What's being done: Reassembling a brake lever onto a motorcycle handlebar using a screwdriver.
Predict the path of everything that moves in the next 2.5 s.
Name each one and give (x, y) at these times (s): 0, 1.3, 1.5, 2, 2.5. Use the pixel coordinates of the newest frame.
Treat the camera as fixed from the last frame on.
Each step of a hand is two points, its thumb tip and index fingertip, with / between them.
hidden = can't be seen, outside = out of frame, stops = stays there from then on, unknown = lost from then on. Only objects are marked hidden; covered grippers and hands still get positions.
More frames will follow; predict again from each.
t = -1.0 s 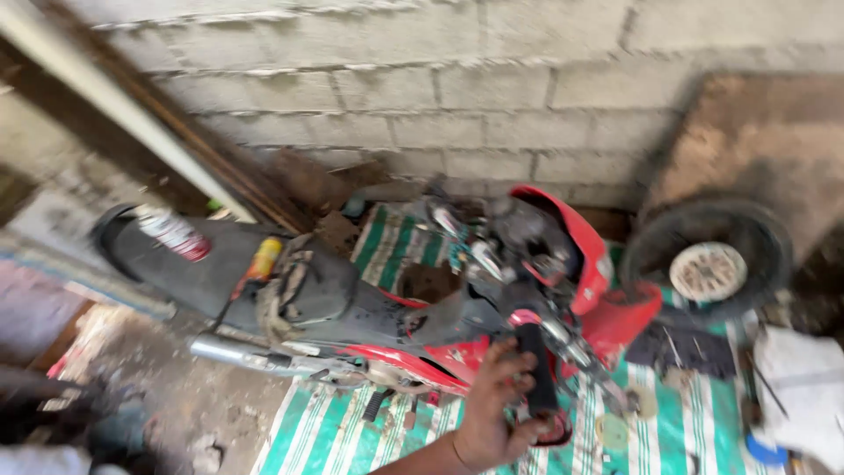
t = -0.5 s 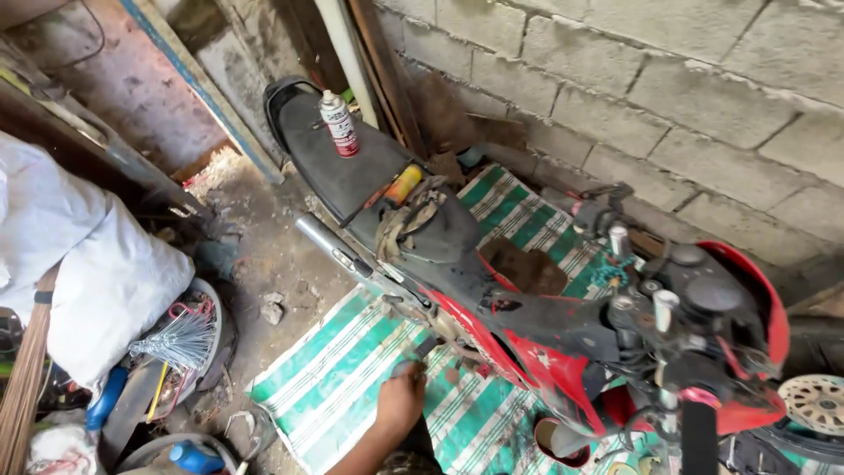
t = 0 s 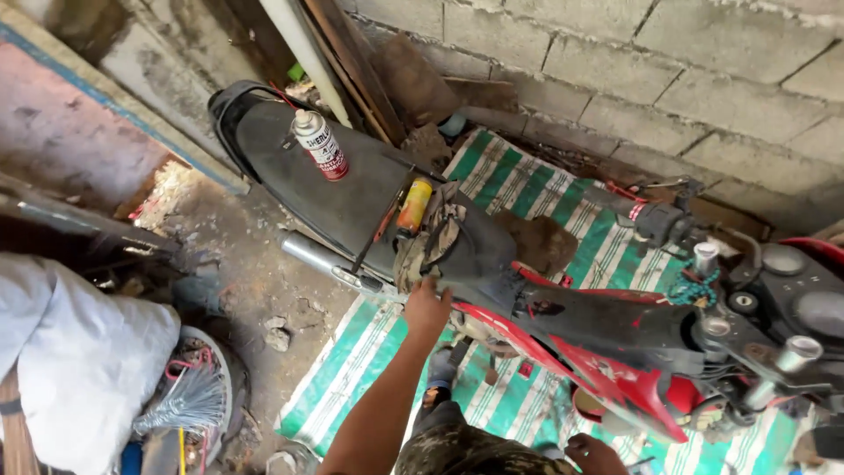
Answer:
small silver metal tool: hidden hidden (403, 238) (395, 256) (377, 248)
left hand: (450, 288)/(438, 281) (424, 257)/(414, 249) (412, 237)/(400, 228) (401, 258)/(389, 250) (383, 243)/(378, 240)
right hand: (563, 446)/(566, 443) (454, 298)/(413, 275) (469, 297)/(459, 285) (471, 319)/(476, 314) (481, 342)/(485, 341)

